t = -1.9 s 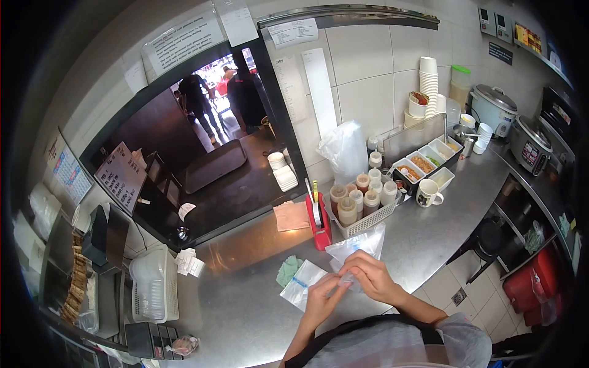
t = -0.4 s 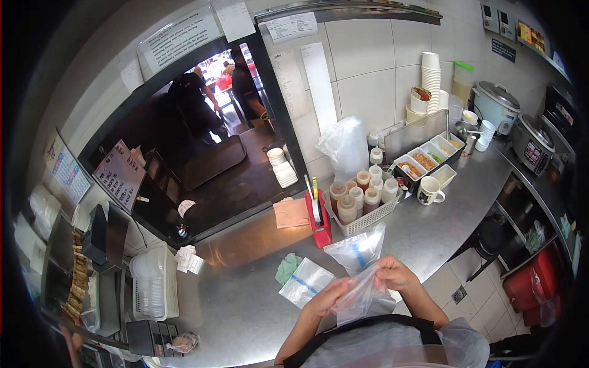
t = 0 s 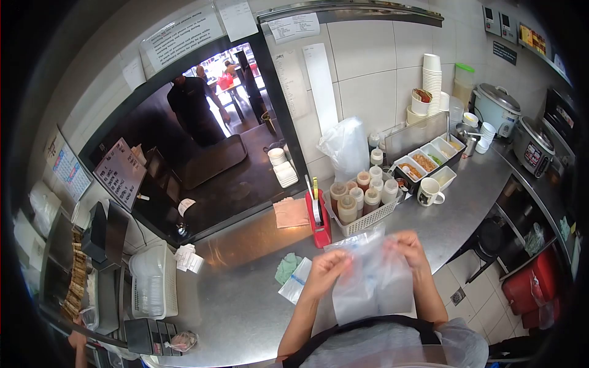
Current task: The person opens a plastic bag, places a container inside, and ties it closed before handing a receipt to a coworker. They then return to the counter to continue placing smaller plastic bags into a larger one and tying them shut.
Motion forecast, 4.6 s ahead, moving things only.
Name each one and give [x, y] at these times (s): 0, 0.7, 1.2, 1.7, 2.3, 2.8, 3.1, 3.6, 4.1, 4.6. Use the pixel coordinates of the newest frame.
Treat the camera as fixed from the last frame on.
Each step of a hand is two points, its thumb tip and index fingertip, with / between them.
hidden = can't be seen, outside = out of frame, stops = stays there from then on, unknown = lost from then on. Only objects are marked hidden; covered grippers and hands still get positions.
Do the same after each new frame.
container covered with nested plastic bags: [359, 248] [360, 259] [357, 269] [358, 269] [352, 305] [351, 305] [352, 304] [359, 275] [352, 282] [370, 242]
flat stack of blue-striped plastic bags: [295, 282] [295, 282] [295, 282] [295, 282] [295, 282] [295, 282] [295, 282] [295, 282] [295, 282] [314, 286]
clear plastic bag with blue stripe: [372, 281] [357, 251] [355, 261] [358, 265] [352, 303] [351, 302] [353, 303] hidden hidden hidden
left hand: [343, 258]/[349, 257] [345, 258]/[350, 254] [342, 286]/[344, 273] [350, 284]/[343, 272] [335, 306]/[336, 302] [340, 295]/[338, 293] [342, 301]/[343, 294] [345, 296]/[343, 282] [285, 278]/[283, 275] [309, 295]/[307, 289]
right hand: [394, 246]/[387, 245] [371, 247]/[369, 240] [377, 275]/[376, 259] [373, 280]/[372, 259] [369, 296]/[367, 289] [363, 293]/[360, 287] [367, 298]/[362, 286] [362, 299]/[361, 272] [361, 302]/[360, 273] [374, 263]/[375, 235]

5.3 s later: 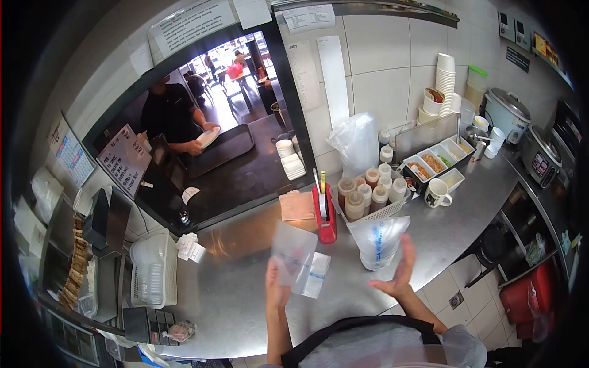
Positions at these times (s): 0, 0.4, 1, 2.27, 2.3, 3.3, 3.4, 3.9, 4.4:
clear plastic bag with blue stripe: [293, 256] [345, 281] [353, 295] [369, 293] [372, 292] [387, 232] [386, 230] [380, 229] [384, 237]
clear plastic bag with blue stripe: hidden hidden hidden hidden hidden [408, 278] [406, 273] [397, 279] [390, 284]
left hand: [283, 265]/[287, 254] [325, 283]/[326, 266] [337, 280]/[331, 283] [346, 272]/[358, 280] [350, 274]/[361, 281] [362, 236]/[363, 223] [361, 235]/[361, 225] [362, 239]/[360, 235] [361, 247]/[361, 240]
right hand: [365, 281]/[403, 240] [356, 265]/[357, 262] [363, 273]/[366, 263] [386, 283]/[384, 291] [389, 277]/[384, 286] [397, 223]/[397, 220] [396, 225]/[396, 220] [392, 237]/[390, 227] [394, 243]/[391, 236]

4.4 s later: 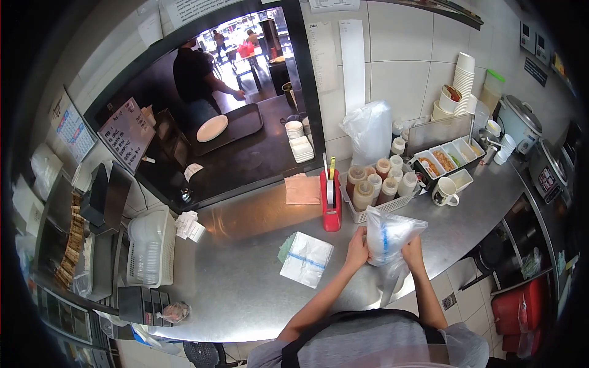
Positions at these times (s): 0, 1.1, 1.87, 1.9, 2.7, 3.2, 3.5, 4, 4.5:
container covered with nested plastic bags: [388, 237] [381, 248] [381, 248] [381, 248] [381, 248] [381, 248] [381, 248] [376, 242] [375, 248]
clear plastic bag with blue stripe: [392, 280] [373, 286] [370, 293] [370, 293] [379, 287] [392, 271] [388, 254] [377, 233] [372, 235]
left hand: [367, 239]/[368, 232] [378, 289]/[372, 265] [369, 277]/[371, 269] [368, 276]/[370, 269] [364, 279]/[367, 289] [375, 249]/[377, 249] [368, 225]/[367, 216] [354, 240]/[353, 232] [352, 260]/[350, 251]
right hand: [401, 238]/[398, 231] [384, 275]/[385, 270] [383, 273]/[382, 273] [383, 274]/[381, 273] [400, 276]/[390, 278] [417, 242]/[413, 241] [397, 227]/[393, 223] [387, 237]/[384, 231] [380, 259]/[388, 243]

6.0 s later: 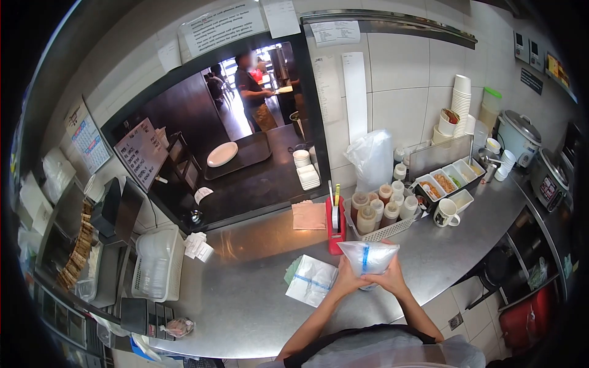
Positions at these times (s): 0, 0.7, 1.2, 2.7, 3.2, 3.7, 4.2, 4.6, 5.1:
clear plastic bag with blue stripe: hidden hidden hidden [351, 302] [361, 299] [369, 307] [374, 309] [367, 306] [383, 270]
left hand: [374, 279]/[359, 250] [292, 266]/[291, 264] [322, 298]/[317, 295] [338, 291]/[337, 286] [338, 286]/[333, 287] [345, 287]/[338, 283] [360, 297]/[355, 298] [346, 284]/[354, 296] [364, 247]/[362, 244]
right hand: [363, 279]/[379, 246] [364, 277]/[375, 252] [368, 279]/[379, 253] [359, 284]/[363, 275] [393, 273]/[394, 273] [401, 287]/[401, 291] [385, 300]/[380, 300] [380, 302]/[375, 304] [401, 249]/[399, 249]

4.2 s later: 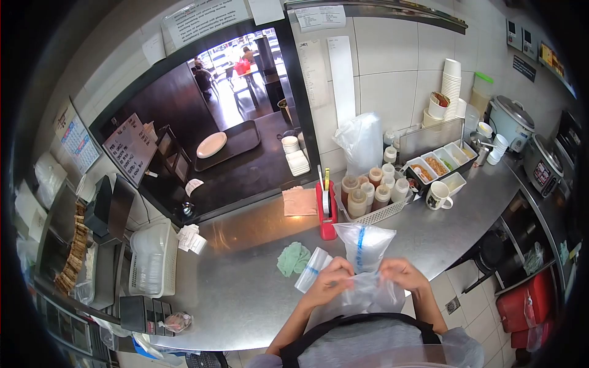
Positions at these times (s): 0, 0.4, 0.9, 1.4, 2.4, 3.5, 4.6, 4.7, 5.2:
clear plastic bag with blue stripe: [368, 293] [360, 290] [376, 253] [370, 237] [370, 246] hidden hidden hidden hidden
clear plastic bag with blue stripe: hidden hidden hidden [386, 280] [381, 283] [386, 277] [370, 279] [370, 282] [372, 287]
left hand: [352, 281]/[348, 282] [337, 269]/[347, 280] [355, 230]/[352, 227] [346, 229]/[345, 226] [349, 252]/[347, 239] [365, 269]/[350, 240] [357, 274]/[355, 272] [359, 272]/[356, 272] [349, 272]/[351, 282]
right hand: [378, 284]/[373, 284] [373, 286]/[369, 289] [392, 231]/[391, 232] [379, 241]/[378, 231] [378, 242]/[381, 234] [398, 256]/[395, 251] [376, 269]/[376, 265] [371, 272]/[372, 269] [383, 271]/[374, 269]

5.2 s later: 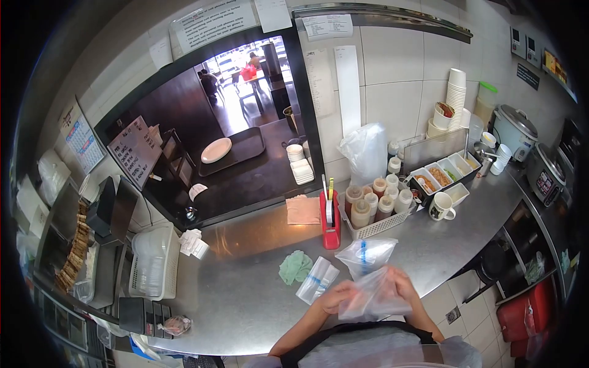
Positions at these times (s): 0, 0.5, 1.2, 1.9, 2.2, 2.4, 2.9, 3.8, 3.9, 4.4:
container covered with nested plastic bags: [365, 256] [365, 256] [364, 265] [364, 271] [363, 270] [361, 278] [359, 304] [359, 304] [361, 304] [362, 290]
clear plastic bag with blue stripe: [373, 298] [380, 270] [363, 262] [362, 270] [364, 268] [363, 277] [360, 304] [361, 305] [363, 305] hidden
left hand: [351, 283]/[353, 293] [358, 244]/[355, 239] [345, 268]/[350, 266] [345, 291]/[348, 286] [347, 286]/[346, 271] [345, 290]/[345, 277] [341, 306]/[342, 299] [348, 306]/[353, 294] [349, 308]/[355, 296] [363, 311]/[359, 279]
right hand: [385, 282]/[375, 280] [391, 243]/[390, 239] [383, 261]/[381, 254] [384, 274]/[382, 259] [376, 270]/[374, 260] [376, 278]/[374, 269] [373, 299]/[372, 296] [365, 296]/[362, 294] [368, 299]/[363, 295] [368, 290]/[366, 284]

